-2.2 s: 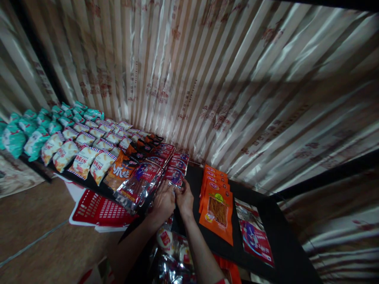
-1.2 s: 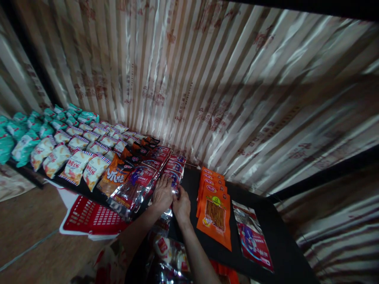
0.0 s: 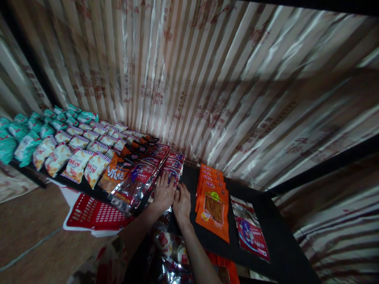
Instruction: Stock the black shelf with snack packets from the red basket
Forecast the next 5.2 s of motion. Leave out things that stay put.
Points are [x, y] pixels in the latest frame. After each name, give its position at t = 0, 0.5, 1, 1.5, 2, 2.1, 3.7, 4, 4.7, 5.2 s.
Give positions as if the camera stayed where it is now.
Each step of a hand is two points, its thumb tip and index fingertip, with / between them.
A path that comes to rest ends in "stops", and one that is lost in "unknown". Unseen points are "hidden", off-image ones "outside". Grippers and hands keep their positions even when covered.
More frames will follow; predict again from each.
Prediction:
red and silver snack packet: [166, 192] [159, 201] stops
left hand: [174, 188]/[174, 177] [177, 202]/[180, 193] [186, 240]/[191, 229] outside/[179, 271] outside/[169, 283] outside/[166, 279] [170, 278]/[169, 283] [169, 278]/[168, 283] [170, 281]/[171, 282] outside/[181, 273]
right hand: [178, 191]/[177, 184] [184, 208]/[182, 199] [194, 247]/[190, 233] outside/[192, 271] outside/[191, 274] outside/[191, 275] outside outside/[195, 282] unknown

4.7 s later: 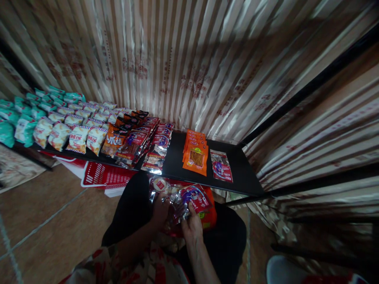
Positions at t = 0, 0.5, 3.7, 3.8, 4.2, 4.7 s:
red and silver snack packet: [188, 203] [186, 201] [171, 184] [171, 181] [163, 172] [157, 165]
left hand: [168, 199]/[169, 200] [169, 200]/[175, 195] [166, 176]/[171, 184] unknown

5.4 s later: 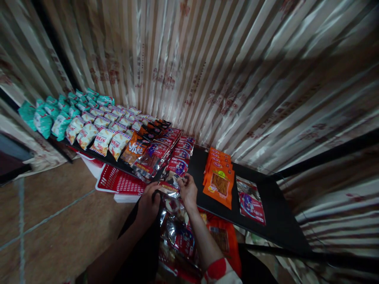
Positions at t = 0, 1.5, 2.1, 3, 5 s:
left hand: [156, 193]/[160, 187] [180, 177]/[181, 167] [185, 179]/[185, 169] [185, 178]/[185, 169] [177, 237]/[177, 216]
right hand: [180, 178]/[184, 174] [183, 169]/[181, 165] [177, 152]/[181, 146] [179, 148]/[184, 143] [203, 235]/[199, 230]

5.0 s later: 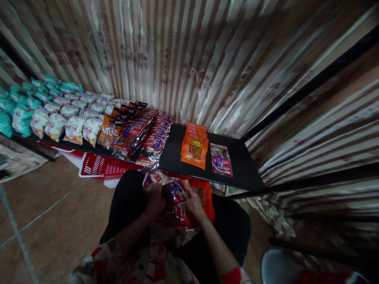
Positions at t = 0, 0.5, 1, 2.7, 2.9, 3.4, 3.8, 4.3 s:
red and silver snack packet: [175, 197] [180, 191] [188, 193] [174, 149] [171, 140] [165, 125] [165, 122] [165, 121]
left hand: [162, 199]/[162, 184] [172, 196]/[172, 191] [182, 197]/[180, 195] [168, 149]/[169, 150] [165, 143]/[166, 142] [160, 128]/[160, 124] [161, 128]/[162, 123] [165, 123]/[170, 122]
right hand: [183, 192]/[180, 190] [191, 180]/[189, 182] [194, 175]/[192, 172] [181, 140]/[183, 145] unknown

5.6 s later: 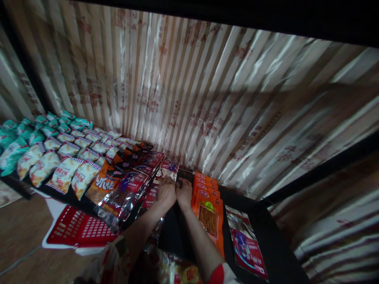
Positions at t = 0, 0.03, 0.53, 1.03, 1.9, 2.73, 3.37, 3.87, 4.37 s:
left hand: [174, 185]/[176, 182] [175, 187]/[177, 184] [190, 230]/[194, 224] outside outside outside outside outside [174, 280]/outside
right hand: [179, 183]/[178, 178] [180, 184]/[178, 179] [195, 222]/[189, 213] outside outside unknown

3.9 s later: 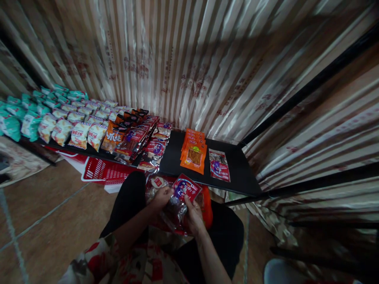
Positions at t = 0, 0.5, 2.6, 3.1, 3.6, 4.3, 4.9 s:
red and silver snack packet: [183, 198] [183, 195] [172, 178] [171, 176] [172, 167] [165, 153] [163, 144]
left hand: [173, 189]/[171, 196] [173, 186]/[174, 191] [172, 175]/[175, 181] [172, 173]/[174, 178] [167, 168]/[167, 162] [160, 155]/[156, 147] [156, 147]/[155, 140]

